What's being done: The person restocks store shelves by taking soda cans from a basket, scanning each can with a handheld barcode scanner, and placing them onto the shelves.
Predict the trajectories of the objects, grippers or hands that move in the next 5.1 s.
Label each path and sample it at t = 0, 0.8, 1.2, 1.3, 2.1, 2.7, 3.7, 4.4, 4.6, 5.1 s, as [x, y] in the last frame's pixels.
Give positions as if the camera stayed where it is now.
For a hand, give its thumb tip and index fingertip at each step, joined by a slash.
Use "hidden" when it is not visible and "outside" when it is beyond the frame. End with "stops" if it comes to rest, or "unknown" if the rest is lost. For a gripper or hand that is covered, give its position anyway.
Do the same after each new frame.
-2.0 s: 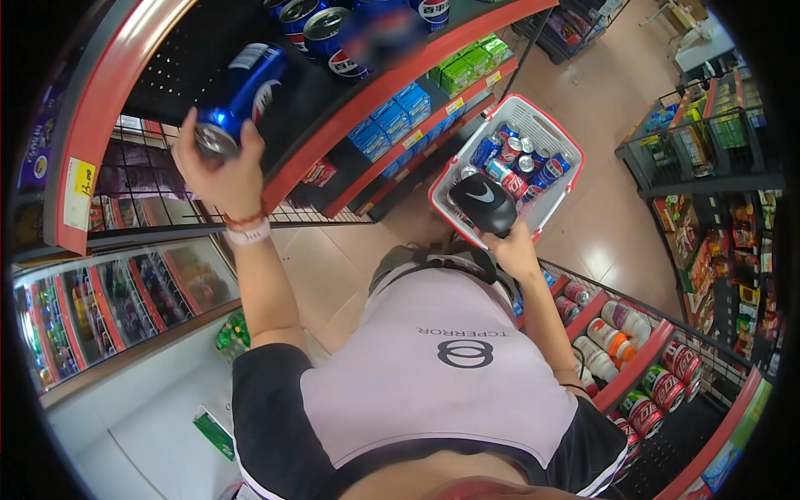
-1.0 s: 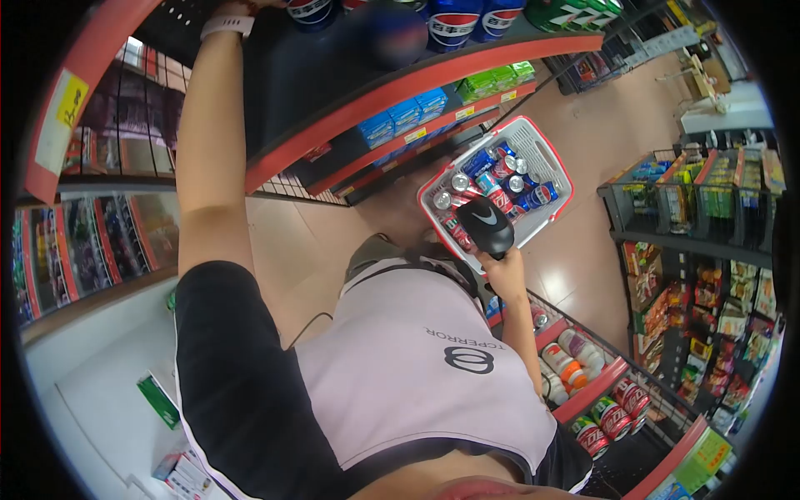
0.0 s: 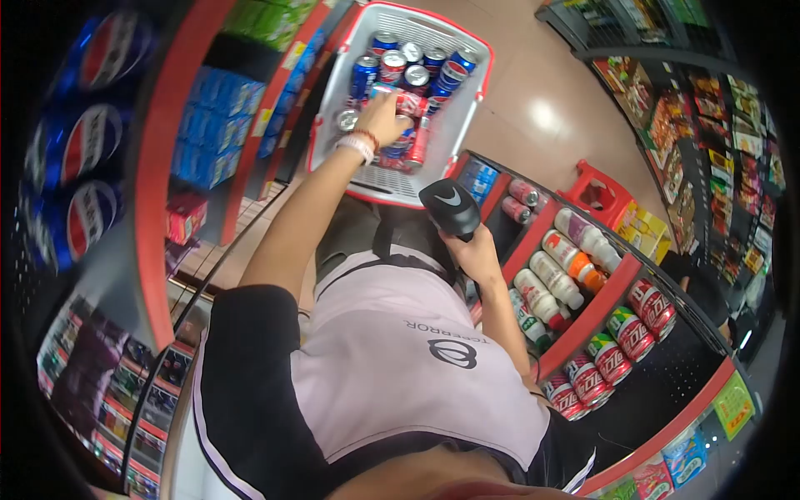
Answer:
black handheld barcode scanner: [450, 207] [488, 176] [447, 167] [392, 188] [271, 279] [292, 258] [424, 169] [479, 169] [477, 163] [433, 154]
blue Pepsi can: hidden [441, 69] [340, 127] [300, 170] [226, 278] [61, 297] [59, 232] stops
blue Pepsi can: hidden hidden hidden hidden hidden hidden [479, 97] [454, 89] [462, 84] [366, 111]
left hand: [408, 119]/[398, 90] [447, 81]/[429, 46] [346, 162]/[304, 125] [312, 205]/[259, 190] [243, 308]/[197, 325] [70, 325]/[51, 343] [373, 154]/[369, 133] [448, 106]/[451, 79] [450, 99]/[450, 72] [357, 142]/[332, 113]
right hand: [442, 233]/[449, 219] [481, 198]/[485, 187] [440, 203]/[440, 187] [396, 226]/[394, 207] [292, 309]/[287, 293] [310, 288]/[305, 268] [427, 199]/[431, 178] [476, 186]/[478, 179] [474, 182]/[476, 175] [429, 193]/[435, 171]

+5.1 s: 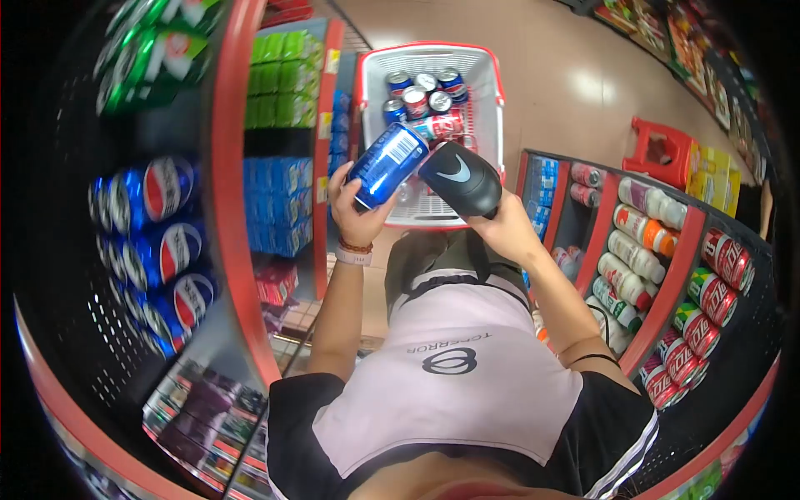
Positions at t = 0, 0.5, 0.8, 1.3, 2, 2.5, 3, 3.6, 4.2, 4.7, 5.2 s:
black handheld barcode scanner: [460, 179] [371, 280] [348, 303] [366, 317] [381, 300] [382, 297] [386, 290] [374, 291] [373, 288] [375, 291] [392, 277]
blue Pepsi can: [388, 164] [321, 279] [292, 352] [200, 370] [195, 338] stops
left hand: [395, 189]/[359, 177] [338, 295]/[324, 310] [317, 355]/[294, 384] [205, 366]/[174, 385] [171, 380]/[162, 342] [157, 362]/[148, 330] [147, 353]/[140, 320] [146, 343]/[141, 317] [144, 346]/[140, 320] [145, 345]/[141, 319] [166, 382]/[156, 367]
right hand: [467, 215]/[469, 192] [393, 312]/[380, 291] [380, 331]/[361, 314] [394, 340]/[377, 325] [402, 327]/[395, 309] [404, 325]/[392, 299] [409, 317]/[398, 292] [397, 317]/[387, 296] [397, 313]/[388, 293] [400, 316]/[389, 293] [414, 303]/[405, 275]

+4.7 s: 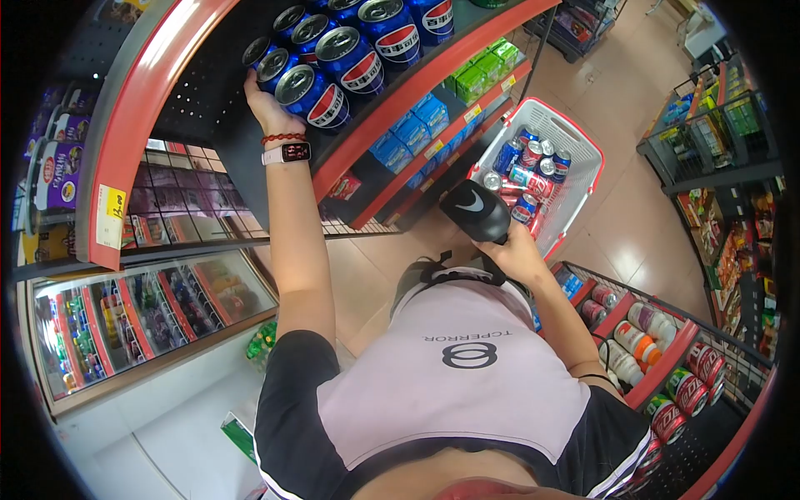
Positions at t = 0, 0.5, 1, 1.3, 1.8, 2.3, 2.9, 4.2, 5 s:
black handheld barcode scanner: [475, 210] [492, 211] [567, 238] [582, 255] [583, 260] [584, 234] [512, 202] [466, 198] [486, 203]
blue Pepsi can: hidden hidden [567, 163] [560, 167] [556, 170] [556, 165] [461, 162] hidden hidden
left hand: [249, 68]/[272, 53] [236, 99]/[244, 83] [532, 166]/[531, 145] [554, 176]/[558, 157] [546, 184]/[553, 166] [539, 181]/[536, 153] [431, 163]/[440, 162] [199, 58]/[182, 66] [254, 13]/[231, 13]
right hand: [478, 243]/[479, 222] [495, 242]/[499, 219] [559, 255]/[568, 246] [574, 265]/[582, 260] [575, 267]/[580, 267] [576, 249]/[583, 241] [507, 235]/[513, 212] [465, 229]/[467, 213] [485, 233]/[489, 218]

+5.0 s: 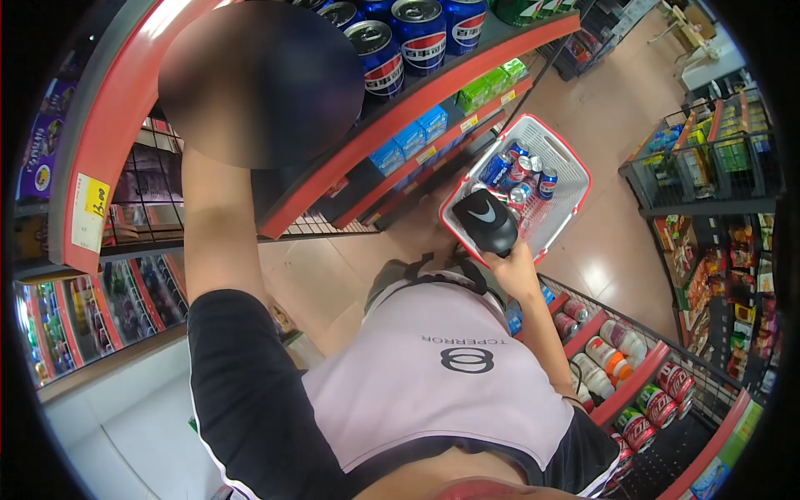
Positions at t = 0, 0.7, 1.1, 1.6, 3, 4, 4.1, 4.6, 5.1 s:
black handheld barcode scanner: [485, 221] [535, 235] [573, 285] [569, 272] [461, 264] [480, 238] [474, 240] [506, 246] [534, 245]
blue Pepsi can: [495, 170] [495, 170] [500, 173] [507, 176] [399, 220] [226, 185] [222, 118] hidden hidden
left hand: outside [510, 185]/[515, 168] [509, 172]/[508, 152] [511, 186]/[514, 164] [377, 242]/[388, 255] [272, 178]/[196, 178] [262, 116]/[193, 98] [260, 14]/outside [281, 8]/outside
right hand: [482, 250]/[486, 235] [531, 256]/[536, 241] [566, 290]/[570, 287] [565, 279]/[567, 278] [451, 300]/[457, 272] [471, 275]/[473, 257] [468, 275]/[470, 255] [497, 275]/[500, 259] [522, 270]/[526, 258]

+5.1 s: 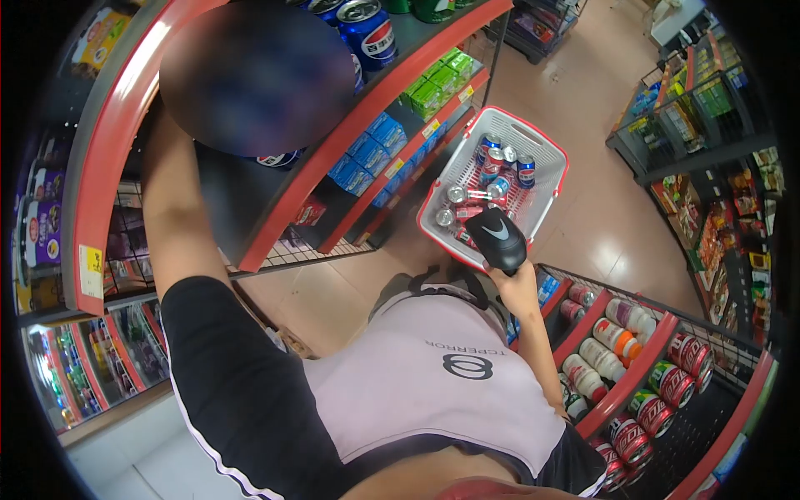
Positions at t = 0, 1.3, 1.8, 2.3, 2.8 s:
black handheld barcode scanner: [496, 237] [549, 276] [499, 234] [455, 229] [472, 234]
blue Pepsi can: hidden [490, 216] [450, 205] [353, 231] hidden
left hand: [222, 64]/[247, 33] [499, 218]/[488, 200] [441, 225]/[431, 195] [360, 262]/[313, 236] [240, 20]/[220, 17]
right hand: [488, 265]/[491, 252] [541, 286]/[549, 283] [492, 261]/[497, 246] [449, 262]/[448, 249] [469, 265]/[469, 251]

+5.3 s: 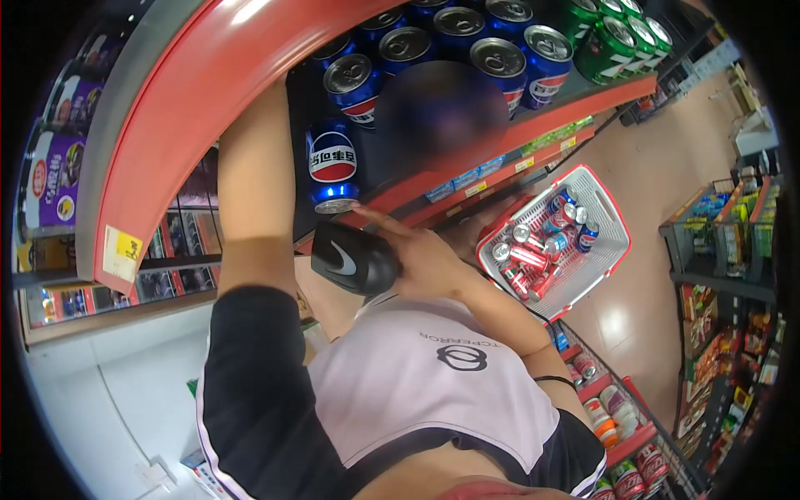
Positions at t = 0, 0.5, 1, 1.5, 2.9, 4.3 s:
black handheld barcode scanner: [354, 259] [401, 244] [459, 253] [469, 257] [551, 309] [577, 320]
blue Pepsi can: [332, 165] [332, 158] [323, 173] [360, 145] [397, 141] [397, 141]
left hand: outside [368, 182]/[322, 138] [327, 181]/[289, 157] [375, 161]/[344, 107] [571, 459]/[582, 497] [641, 412]/[650, 442]
right hand: [390, 282]/[361, 225] [410, 274]/[399, 226] [451, 291]/[460, 250] [460, 291]/[469, 254] [531, 330]/[545, 313] [563, 338]/[573, 324]

